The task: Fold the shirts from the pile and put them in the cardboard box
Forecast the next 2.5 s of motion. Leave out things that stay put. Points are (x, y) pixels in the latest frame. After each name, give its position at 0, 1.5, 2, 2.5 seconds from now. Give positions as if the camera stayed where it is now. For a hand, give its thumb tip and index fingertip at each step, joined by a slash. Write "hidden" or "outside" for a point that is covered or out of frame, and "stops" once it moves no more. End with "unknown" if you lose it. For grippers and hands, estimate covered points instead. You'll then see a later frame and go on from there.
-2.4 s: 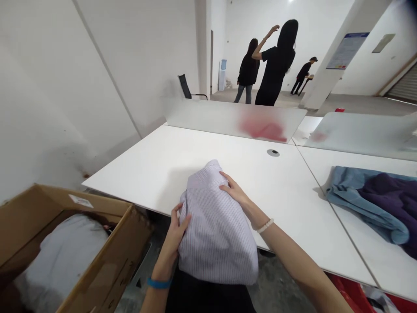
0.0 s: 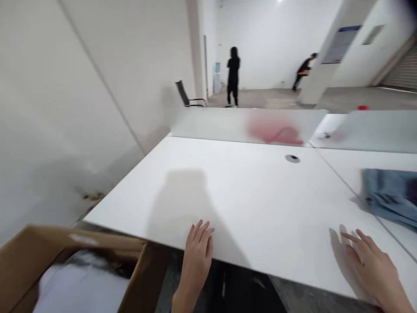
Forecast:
blue plaid shirt: (390, 196) (393, 193) (393, 185) (381, 170)
left hand: (210, 238)/(216, 231) (280, 239)/(288, 239) (281, 242)/(287, 242) (278, 242)/(287, 243)
right hand: (343, 244)/(335, 235) outside outside (415, 188)/(416, 193)

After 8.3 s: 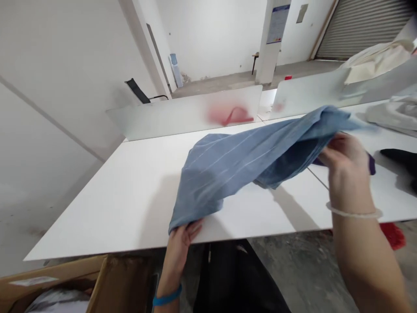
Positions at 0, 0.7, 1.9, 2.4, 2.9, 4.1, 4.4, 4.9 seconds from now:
blue plaid shirt: (241, 161) (229, 169) (219, 214) (227, 174) (223, 174) (230, 189) (233, 189) (229, 189)
left hand: (188, 215)/(188, 208) (241, 197)/(251, 187) unknown
right hand: (342, 116)/(324, 105) (230, 197)/(235, 171) (249, 219)/(247, 204) (230, 129)/(229, 112) (221, 156)/(221, 151) (280, 157)/(265, 155) (263, 164)/(261, 153) (212, 174)/(208, 167)

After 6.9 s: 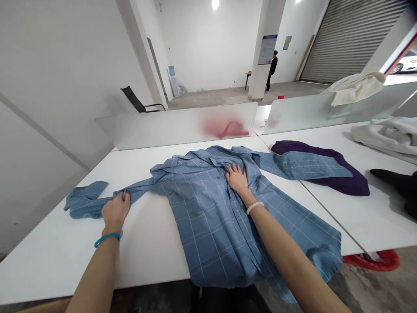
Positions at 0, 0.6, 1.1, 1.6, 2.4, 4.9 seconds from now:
blue plaid shirt: (228, 213) (229, 213) (229, 213) (229, 213) (231, 215) (213, 217)
left hand: (129, 192)/(125, 198) (129, 192)/(125, 199) (129, 192)/(124, 199) (129, 192)/(125, 198) (161, 290)/(158, 266) unknown
right hand: (227, 173)/(226, 165) (227, 173)/(226, 165) (227, 173)/(226, 165) (227, 173)/(226, 165) (246, 204)/(237, 192) (210, 166)/(205, 166)

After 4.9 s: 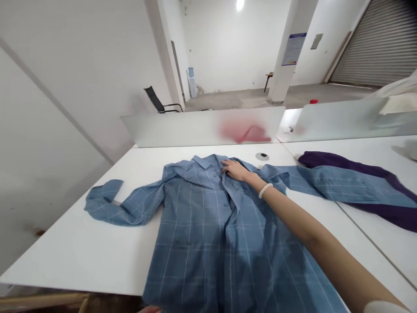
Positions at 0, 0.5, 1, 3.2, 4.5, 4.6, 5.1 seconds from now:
blue plaid shirt: (228, 230) (221, 223) (219, 221) (220, 215) (220, 223) (220, 223) (228, 243)
right hand: (227, 172)/(221, 171) (213, 169)/(213, 167) (206, 171)/(201, 167) (215, 158)/(212, 154) (220, 248)/(209, 234) (220, 248)/(209, 235) (237, 207)/(223, 212)

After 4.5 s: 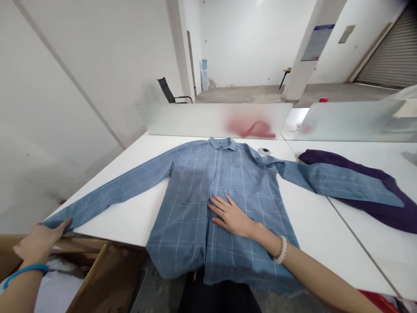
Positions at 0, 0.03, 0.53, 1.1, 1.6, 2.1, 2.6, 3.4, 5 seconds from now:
blue plaid shirt: (217, 207) (217, 207) (218, 208) (217, 206) (217, 206) (220, 205) (224, 203) (211, 199) (215, 199)
right hand: (213, 220)/(205, 210) (213, 220)/(205, 210) (231, 189)/(219, 193) (243, 197)/(235, 182) (346, 201)/(341, 183) unknown

